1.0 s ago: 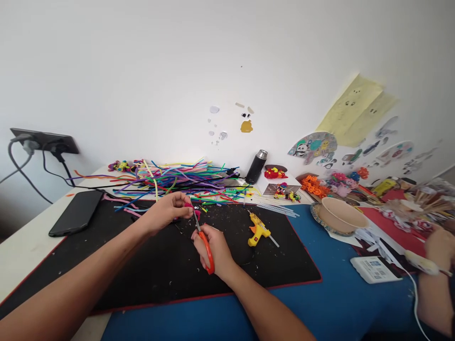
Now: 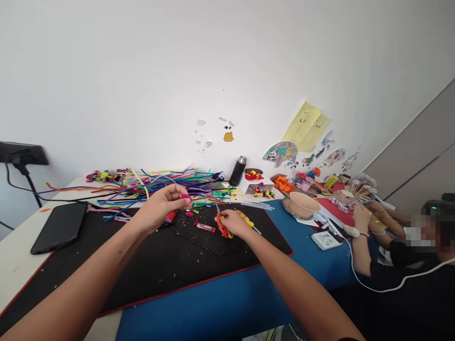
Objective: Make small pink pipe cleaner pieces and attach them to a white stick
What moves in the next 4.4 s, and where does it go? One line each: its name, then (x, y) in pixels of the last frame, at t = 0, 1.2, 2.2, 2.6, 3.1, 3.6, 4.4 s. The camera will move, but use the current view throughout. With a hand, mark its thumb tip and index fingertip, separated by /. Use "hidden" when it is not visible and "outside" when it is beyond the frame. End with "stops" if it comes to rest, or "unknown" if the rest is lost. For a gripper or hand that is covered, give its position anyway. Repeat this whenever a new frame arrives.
scissors with orange and yellow handles: (222, 223) (228, 215) stops
small pink pipe cleaner piece: (186, 197) (195, 203) (193, 207) (191, 202) (196, 206) (193, 206) (192, 208)
left hand: (194, 199)/(186, 197) (202, 205)/(196, 203) (199, 209)/(191, 209) (193, 204)/(190, 200) (200, 207)/(195, 207) (195, 206)/(192, 206) (195, 209)/(193, 208)
right hand: (212, 219)/(217, 220) (210, 208)/(208, 209) (197, 204)/(198, 211) (194, 200)/(195, 206) (195, 205)/(194, 212) (197, 203)/(194, 209) (195, 207)/(197, 213)

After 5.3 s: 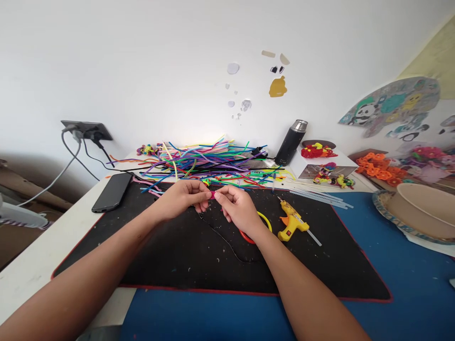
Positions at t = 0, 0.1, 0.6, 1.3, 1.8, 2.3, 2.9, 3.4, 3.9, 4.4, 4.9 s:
left hand: (217, 197)/(209, 202) (218, 197)/(210, 202) (217, 197)/(214, 202) (219, 192)/(213, 198) (221, 192)/(213, 197) (221, 199)/(220, 188) (216, 192)/(215, 188) (215, 193)/(214, 190) (215, 196)/(219, 193) (214, 187)/(213, 193) (213, 184)/(212, 196)

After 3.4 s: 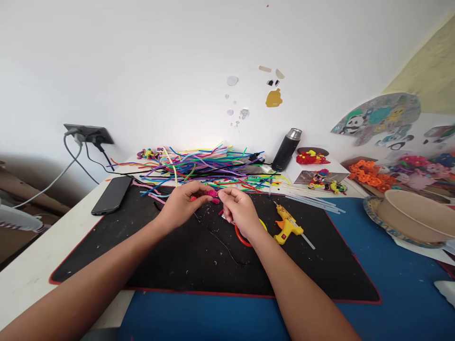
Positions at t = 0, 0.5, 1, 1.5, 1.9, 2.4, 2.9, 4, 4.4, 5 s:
small pink pipe cleaner piece: (213, 194) (215, 198) (213, 190) (212, 196) (215, 197) (214, 192) (215, 197) (215, 201) (213, 215) (214, 212)
left hand: (214, 197)/(213, 194) (214, 199)/(217, 197) (212, 191)/(212, 197) (212, 189)/(210, 199) (217, 199)/(213, 202) (214, 193)/(210, 203) (215, 196)/(211, 203) (215, 201)/(209, 208) (213, 213)/(211, 217) (209, 205)/(208, 208)

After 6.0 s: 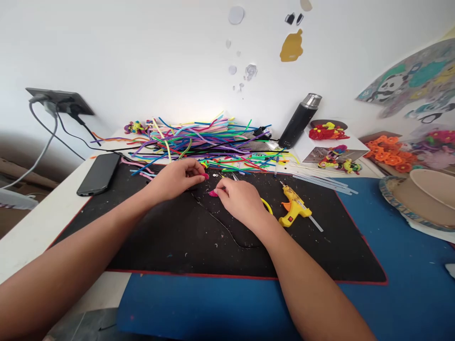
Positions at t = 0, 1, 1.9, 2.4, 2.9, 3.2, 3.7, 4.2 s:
small pink pipe cleaner piece: (213, 193) (208, 189) (211, 184) (211, 185) (210, 185) (209, 187) (207, 189) (209, 185)
small pink pipe cleaner piece: (206, 176) (203, 179) (206, 181) (206, 179) (206, 179) (203, 175) (202, 184) (199, 192)
left hand: (207, 178)/(203, 177) (208, 181)/(209, 179) (212, 182)/(210, 180) (209, 177)/(212, 177) (208, 180)/(214, 177) (203, 174)/(207, 173) (199, 182)/(205, 184) (202, 176)/(204, 185)

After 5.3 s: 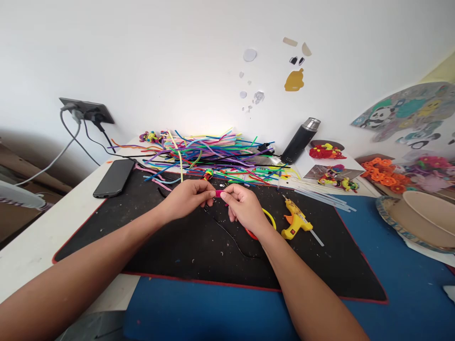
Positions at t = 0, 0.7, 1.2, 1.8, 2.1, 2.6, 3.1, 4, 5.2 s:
left hand: (219, 193)/(214, 202) (218, 190)/(215, 199) (217, 199)/(221, 197) (217, 201)/(221, 199) (216, 198)/(222, 194) (215, 195)/(220, 193) (215, 198)/(220, 194) (220, 189)/(223, 187) (222, 199)/(219, 201)
right hand: (221, 193)/(223, 199) (219, 193)/(223, 201) (218, 194)/(221, 201) (217, 197)/(222, 203) (217, 195)/(221, 202) (218, 194)/(220, 200) (219, 193)/(220, 199) (235, 182)/(233, 188) (229, 187)/(228, 192)

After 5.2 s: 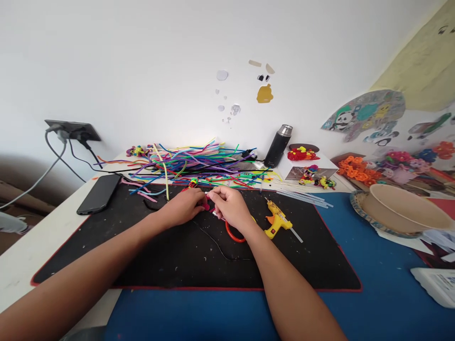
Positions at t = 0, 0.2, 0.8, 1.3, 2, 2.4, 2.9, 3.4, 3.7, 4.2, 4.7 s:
small pink pipe cleaner piece: (206, 206) (208, 198) (207, 193) (207, 195) (205, 195) (206, 194) (205, 194) (199, 198) (197, 199) (197, 201) (196, 202)
left hand: (206, 206)/(203, 208) (209, 201)/(205, 202) (208, 192)/(205, 191) (209, 195)/(203, 200) (208, 193)/(203, 198) (209, 195)/(205, 197) (206, 193)/(202, 197) (199, 195)/(200, 199) (198, 198)/(200, 200) (196, 200)/(198, 202) (197, 201)/(196, 205)
right hand: (210, 193)/(210, 198) (210, 193)/(210, 198) (209, 192)/(209, 196) (209, 193)/(209, 198) (207, 194)/(209, 199) (207, 193)/(209, 200) (206, 195)/(208, 201) (200, 199)/(202, 205) (199, 199)/(201, 205) (198, 201)/(199, 207) (197, 204)/(199, 210)

